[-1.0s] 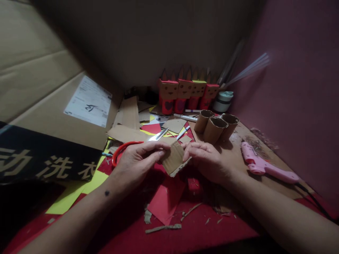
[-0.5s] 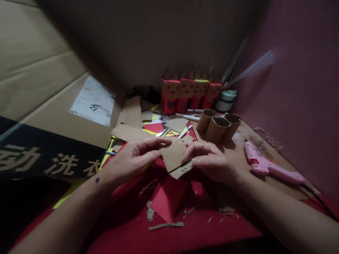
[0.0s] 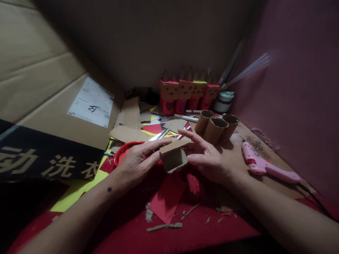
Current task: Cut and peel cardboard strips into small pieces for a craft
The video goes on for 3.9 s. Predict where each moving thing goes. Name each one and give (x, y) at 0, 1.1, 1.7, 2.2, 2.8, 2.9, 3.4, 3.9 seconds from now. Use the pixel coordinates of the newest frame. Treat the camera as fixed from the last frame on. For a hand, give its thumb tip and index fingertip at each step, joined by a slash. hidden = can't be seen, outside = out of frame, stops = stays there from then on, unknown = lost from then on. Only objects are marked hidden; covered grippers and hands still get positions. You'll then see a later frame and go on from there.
small folded cardboard piece: (175, 155) (179, 158) (173, 156) (166, 156) (170, 164) (170, 164) (169, 159) (158, 158)
left hand: (166, 150)/(175, 140) (167, 153)/(177, 141) (172, 152)/(177, 143) (161, 149)/(167, 145) (168, 159)/(175, 149) (168, 159)/(175, 149) (166, 152)/(170, 146) (154, 145)/(163, 147)
right hand: (187, 159)/(179, 131) (187, 145)/(179, 144) (188, 143)/(176, 142) (185, 149)/(174, 144) (182, 157)/(171, 148) (183, 157)/(170, 149) (186, 147)/(170, 151) (187, 143)/(173, 153)

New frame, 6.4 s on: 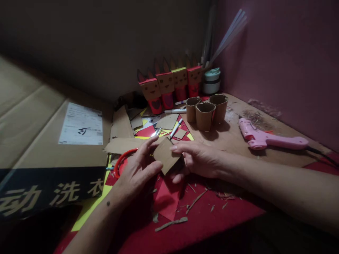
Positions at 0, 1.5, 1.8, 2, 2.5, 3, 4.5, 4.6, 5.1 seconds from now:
small folded cardboard piece: (168, 156) (163, 148) (165, 149) (166, 151) (165, 152) (160, 155) (187, 152) stops
long cardboard strip: (126, 145) (126, 145) (126, 145) (126, 145) (126, 145) (126, 145) (126, 145) (126, 145) (109, 143)
right hand: (169, 152)/(160, 148) (170, 147)/(169, 143) (170, 143)/(170, 146) (169, 153)/(173, 148) (170, 162)/(166, 150) (180, 167)/(171, 166) (206, 143)/(189, 132) (206, 144)/(188, 132) (202, 139)/(192, 137)

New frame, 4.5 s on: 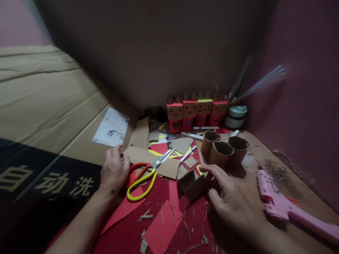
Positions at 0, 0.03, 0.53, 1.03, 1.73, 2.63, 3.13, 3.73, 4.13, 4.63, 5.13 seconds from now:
long cardboard strip: (145, 159) (145, 159) (129, 156) (115, 139) (151, 160) (138, 181) (151, 190) (175, 196) (183, 210) (179, 228) (183, 209)
left hand: (128, 156)/(124, 146) (128, 155)/(122, 146) (116, 147)/(114, 141) (87, 128)/(80, 121) (149, 159)/(144, 176) (133, 163)/(150, 174) (151, 182)/(156, 173) (164, 192)/(161, 186) (170, 193)/(168, 199) (158, 177)/(156, 183) (172, 198)/(167, 206)
right hand: (217, 187)/(201, 168) (217, 188)/(201, 168) (213, 182)/(203, 176) (208, 187)/(196, 176) (167, 190)/(168, 177) (155, 241)/(152, 223) (157, 242)/(156, 213) (169, 214)/(166, 183) (170, 218)/(166, 189) (162, 237)/(162, 216) (170, 217)/(164, 187)

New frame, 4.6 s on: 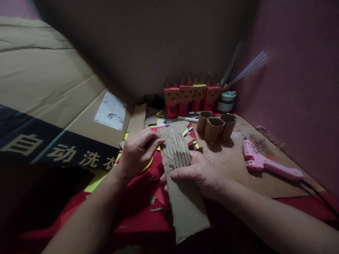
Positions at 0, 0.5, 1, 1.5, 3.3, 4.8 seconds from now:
small folded cardboard piece: (197, 150) hidden hidden hidden (193, 142) hidden
long cardboard strip: (180, 176) (183, 166) (182, 173) (181, 168) (166, 143) (176, 161)
left hand: (162, 141)/(159, 146) (173, 157)/(170, 163) (151, 132)/(149, 136) (130, 178)/(130, 189) (166, 144)/(163, 145) (175, 147)/(181, 147)
right hand: (168, 177)/(167, 167) (173, 166)/(167, 149) (173, 173)/(169, 158) (174, 173)/(170, 158) (197, 145)/(198, 137) (177, 144)/(181, 135)

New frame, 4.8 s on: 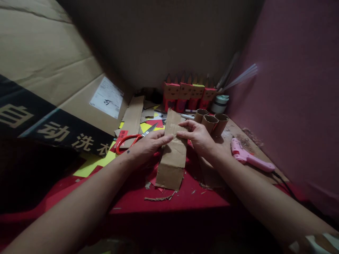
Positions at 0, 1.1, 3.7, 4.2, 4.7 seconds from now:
long cardboard strip: (174, 150) (168, 145) (182, 134) (183, 134) (182, 132)
left hand: (174, 136)/(179, 137) (171, 131)/(172, 134) (182, 153)/(177, 134) (187, 155)/(179, 135) (171, 130)/(168, 127)
right hand: (176, 134)/(180, 126) (164, 149)/(161, 138) unknown

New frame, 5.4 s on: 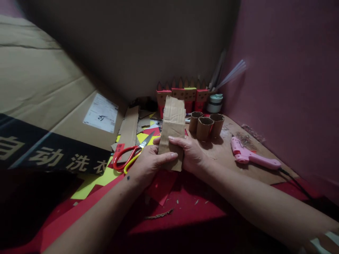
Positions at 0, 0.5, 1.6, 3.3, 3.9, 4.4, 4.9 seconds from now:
long cardboard strip: (173, 134) (177, 136) (173, 143) (179, 145) (187, 157) (199, 174) (189, 162)
left hand: (180, 154)/(179, 146) (175, 163)/(172, 165) (167, 167)/(163, 164) (180, 170)/(178, 166) (147, 158)/(142, 153) unknown
right hand: (167, 139)/(162, 138) (175, 129)/(178, 124) (171, 136)/(174, 128) (177, 120)/(176, 122) (174, 131)/(171, 132) (182, 152)/(179, 150) (179, 137)/(172, 138)

